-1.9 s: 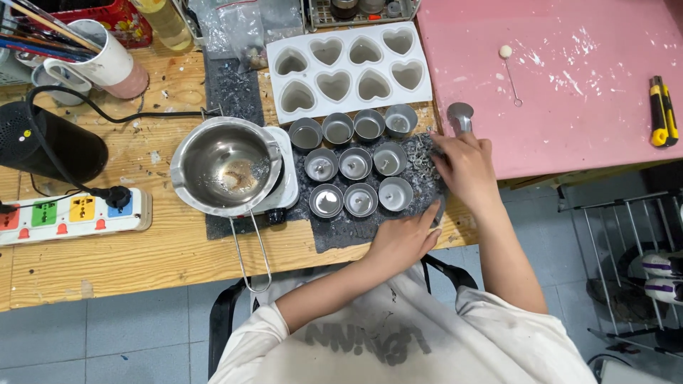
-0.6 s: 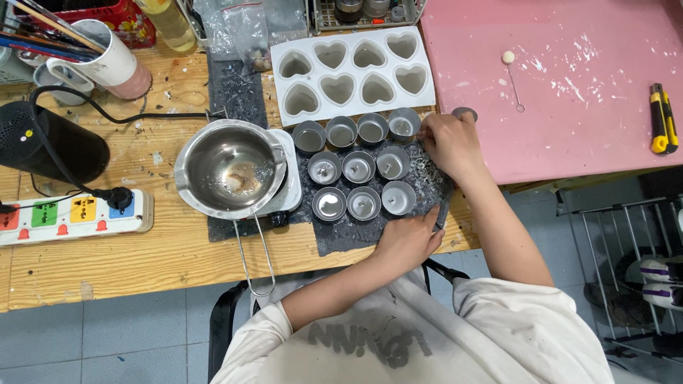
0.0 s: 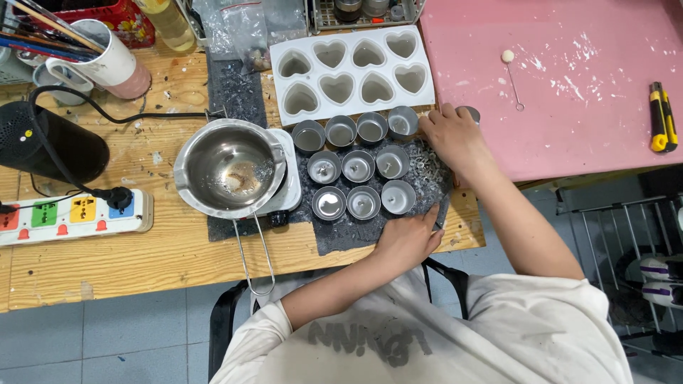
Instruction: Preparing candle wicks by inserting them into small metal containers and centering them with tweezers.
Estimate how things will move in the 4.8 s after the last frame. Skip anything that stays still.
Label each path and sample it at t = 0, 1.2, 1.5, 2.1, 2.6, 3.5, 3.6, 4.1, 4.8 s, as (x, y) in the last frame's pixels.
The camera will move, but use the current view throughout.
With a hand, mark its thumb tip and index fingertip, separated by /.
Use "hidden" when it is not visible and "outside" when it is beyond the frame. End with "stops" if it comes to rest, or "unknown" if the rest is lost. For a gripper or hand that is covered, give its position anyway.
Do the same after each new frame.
short candle wick with metal tab: hidden hidden hidden (441, 128) (410, 208) (394, 225) (392, 224) (389, 226) (364, 237)
left hand: (440, 233)/(435, 204) (439, 239)/(435, 208) (440, 238)/(435, 207) (440, 238)/(432, 207) (410, 214)/(408, 212) (392, 231)/(396, 216) (388, 230)/(389, 214) (385, 233)/(387, 217) (361, 243)/(363, 228)
right hand: (432, 133)/(428, 123) (428, 126)/(430, 124) (429, 123)/(431, 123) (446, 133)/(448, 130) (413, 211)/(421, 215) (404, 230)/(409, 223) (401, 230)/(409, 222) (400, 230)/(407, 221) (375, 248)/(373, 235)

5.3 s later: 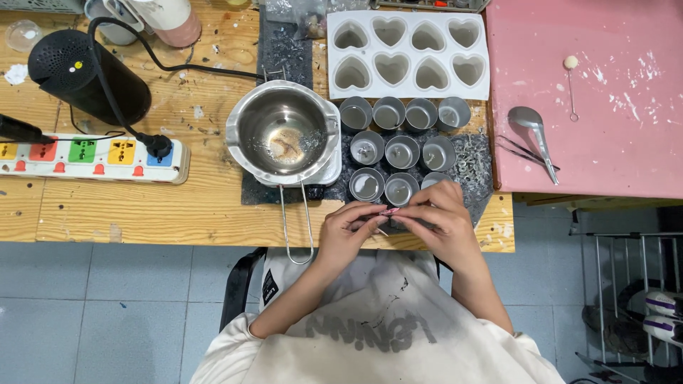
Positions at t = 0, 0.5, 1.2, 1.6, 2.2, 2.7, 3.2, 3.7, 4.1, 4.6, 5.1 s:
short candle wick with metal tab: (386, 213) (369, 190) (363, 187) stops
left hand: (381, 219)/(384, 207) (367, 222)/(358, 190) (367, 225)/(352, 185) (369, 225)/(355, 183) (375, 223)/(366, 186) (377, 224)/(366, 185) (428, 243)/(437, 226) (472, 231)/(465, 192) (473, 224)/(460, 184) (473, 223)/(458, 184) (468, 221)/(459, 182)
right hand: (396, 224)/(397, 211) (376, 200)/(376, 189) (371, 196)/(367, 187) (384, 189)/(383, 180) (529, 178)/(528, 168) (498, 155)/(501, 139) (477, 170)/(488, 162) (473, 167)/(489, 162) (474, 178)/(489, 168) (475, 191)/(487, 180) (474, 186)/(488, 173)

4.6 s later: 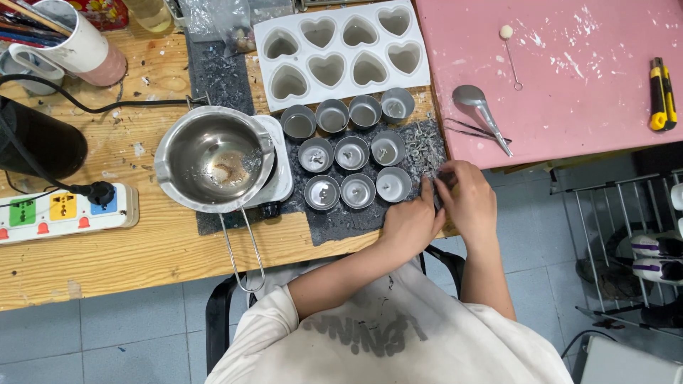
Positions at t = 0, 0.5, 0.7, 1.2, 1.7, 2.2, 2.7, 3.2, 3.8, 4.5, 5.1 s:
short candle wick with metal tab: hidden hidden hidden (435, 158) (447, 150) (417, 199) (402, 208) (399, 206) (397, 200) (396, 177) (341, 120)
left hand: (442, 213)/(421, 176) (437, 211)/(422, 174) (438, 213)/(422, 176) (440, 210)/(422, 174) (442, 208)/(425, 176) (413, 211)/(419, 191) (394, 218)/(394, 206) (390, 216)/(391, 203) (385, 214)/(387, 198) (372, 215)/(370, 192) (369, 214)/(369, 197)
right hand: (436, 182)/(446, 169) (435, 178)/(445, 163) (432, 165)/(441, 144) (436, 159)/(444, 148) (446, 160)/(456, 150) (430, 199)/(433, 194) (406, 214)/(413, 211) (407, 211)/(413, 204) (407, 204)/(410, 195) (403, 184)/(404, 173) (348, 125)/(345, 117)

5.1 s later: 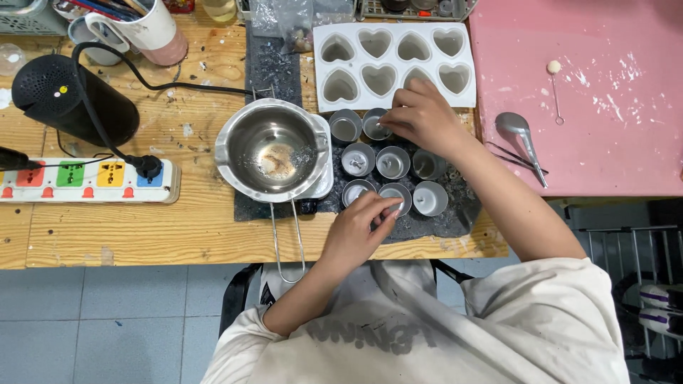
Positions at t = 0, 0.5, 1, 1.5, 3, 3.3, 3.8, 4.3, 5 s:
short candle wick with metal tab: hidden hidden hidden hidden hidden hidden (466, 138) (468, 166) (446, 176)
left hand: (399, 216)/(401, 200) (396, 216)/(400, 201) (397, 216)/(400, 200) (397, 216)/(399, 200) (451, 179)/(446, 157) (455, 172)/(448, 152) (454, 173)/(448, 157) (463, 178)/(465, 154) (438, 183)/(440, 169)
right hand: (388, 128)/(387, 120) (387, 131)/(384, 123) (387, 132)/(385, 125) (387, 133)/(385, 126) (453, 140)/(468, 124) (462, 146)/(469, 129) (473, 136)/(478, 129) (472, 170)/(476, 164) (450, 183)/(463, 176)

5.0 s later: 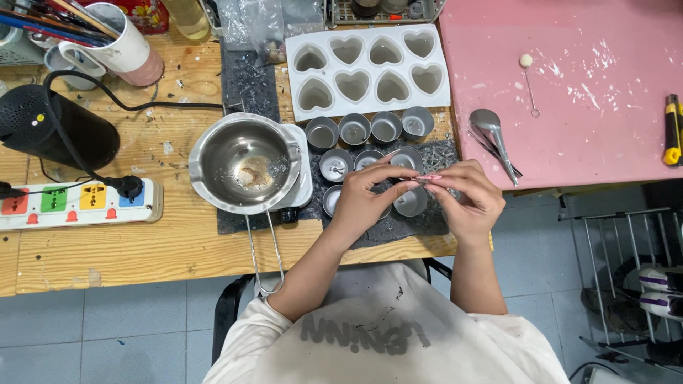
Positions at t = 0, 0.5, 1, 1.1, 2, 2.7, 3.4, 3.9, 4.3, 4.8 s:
short candle wick with metal tab: (419, 179) (417, 181) (415, 176) (413, 175) (409, 140) (385, 125) stops
left hand: (413, 186)/(414, 172) (414, 190)/(414, 179) (410, 188)/(412, 175) (409, 187)/(411, 175) (386, 168)/(378, 141) (387, 172)/(378, 148) (387, 174)/(379, 149) (381, 171)/(375, 142) (407, 184)/(410, 158) (451, 220)/(450, 192)
right hand: (426, 185)/(437, 178) (428, 189)/(435, 178) (425, 183)/(428, 169) (425, 181)/(428, 169) (423, 149)/(424, 139) (393, 129)/(395, 124) (391, 129)/(395, 125) (453, 137)/(455, 123) (447, 181)/(451, 155) (450, 164)/(452, 154)

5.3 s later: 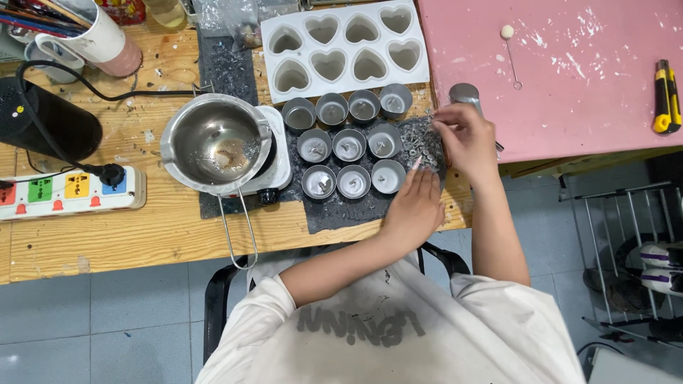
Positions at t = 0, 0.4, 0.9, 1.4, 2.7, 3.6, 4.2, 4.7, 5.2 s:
short candle wick with metal tab: (431, 118) (418, 153) (397, 167) (381, 170) (362, 162) (361, 160) (314, 118) (306, 117) (306, 117)
left hand: (442, 203)/(431, 175) (408, 174)/(411, 141) (388, 179)/(388, 165) (374, 179)/(372, 165) (363, 171)/(359, 156) (361, 171)/(357, 155) (376, 184)/(372, 179) stops
right hand: (436, 126)/(438, 113) (432, 153)/(443, 140) (410, 170)/(433, 159) (391, 176)/(394, 165) (368, 164)/(368, 156) (367, 162)/(367, 153) (325, 122)/(319, 113) (316, 121)/(312, 116) (316, 121)/(312, 116)

